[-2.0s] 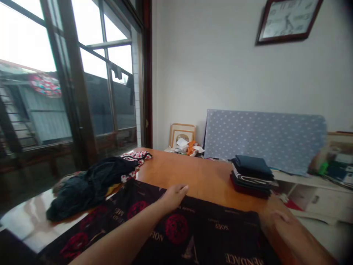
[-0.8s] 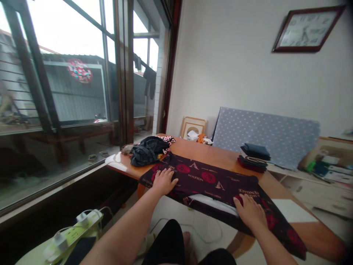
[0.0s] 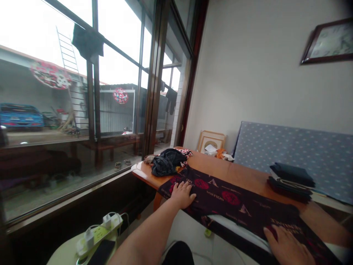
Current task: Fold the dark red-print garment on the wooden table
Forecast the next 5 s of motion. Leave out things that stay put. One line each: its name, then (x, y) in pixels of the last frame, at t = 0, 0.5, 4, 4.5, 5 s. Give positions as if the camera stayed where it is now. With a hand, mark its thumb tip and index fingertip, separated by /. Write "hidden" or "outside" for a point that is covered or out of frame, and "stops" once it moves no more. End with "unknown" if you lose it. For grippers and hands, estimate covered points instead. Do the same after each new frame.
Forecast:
dark red-print garment: (236, 208) (236, 208) (241, 193) stops
left hand: (198, 195)/(193, 186) (195, 193)/(193, 184) (208, 194)/(211, 190) (216, 199)/(219, 198) (222, 201)/(224, 199)
right hand: (270, 235)/(270, 229) (270, 226)/(274, 223) (324, 236)/(322, 233) (313, 252)/(310, 242) (320, 253)/(319, 250)

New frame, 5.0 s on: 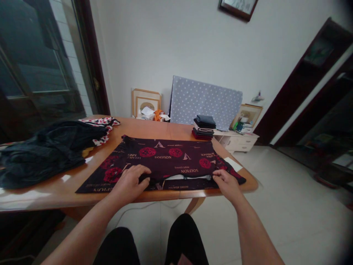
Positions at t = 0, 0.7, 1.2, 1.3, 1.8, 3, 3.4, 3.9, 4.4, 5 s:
dark red-print garment: (164, 163) (166, 163) (167, 163) (165, 162) (172, 166) (167, 171) (167, 172) (167, 169) (166, 166) (170, 160)
left hand: (148, 179)/(151, 174) (159, 184)/(163, 182) (158, 179)/(157, 182) (157, 179)/(156, 182) (122, 173)/(123, 173) (98, 186)/(101, 179) (99, 177)/(107, 174) (99, 170)/(103, 169) (114, 139)/(113, 139) (124, 145)/(121, 141)
right hand: (215, 177)/(214, 174) (215, 186)/(211, 180) (215, 179)/(213, 181) (215, 178)/(214, 180) (200, 171)/(200, 171) (120, 172)/(123, 177) (122, 173)/(125, 176) (124, 186)/(120, 186) (124, 186)/(121, 187) (135, 147)/(134, 149)

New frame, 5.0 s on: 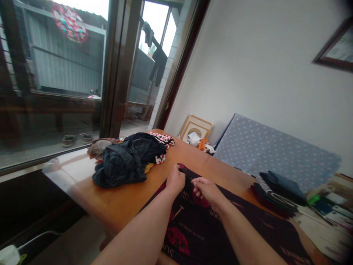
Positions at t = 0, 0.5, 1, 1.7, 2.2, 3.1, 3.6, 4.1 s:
dark red-print garment: (240, 234) (244, 219) (249, 219) (243, 216) (243, 218) (239, 218) (238, 218) (234, 223)
left hand: (181, 173)/(180, 167) (178, 174)/(175, 166) (179, 175)/(183, 176) (177, 173)/(177, 170) unknown
right hand: (194, 185)/(191, 184) (180, 171)/(185, 167) (191, 165)/(190, 165) (188, 161)/(186, 162) (187, 161)/(184, 163) (188, 164)/(188, 162) (184, 165)/(183, 164) (176, 170)/(174, 166)

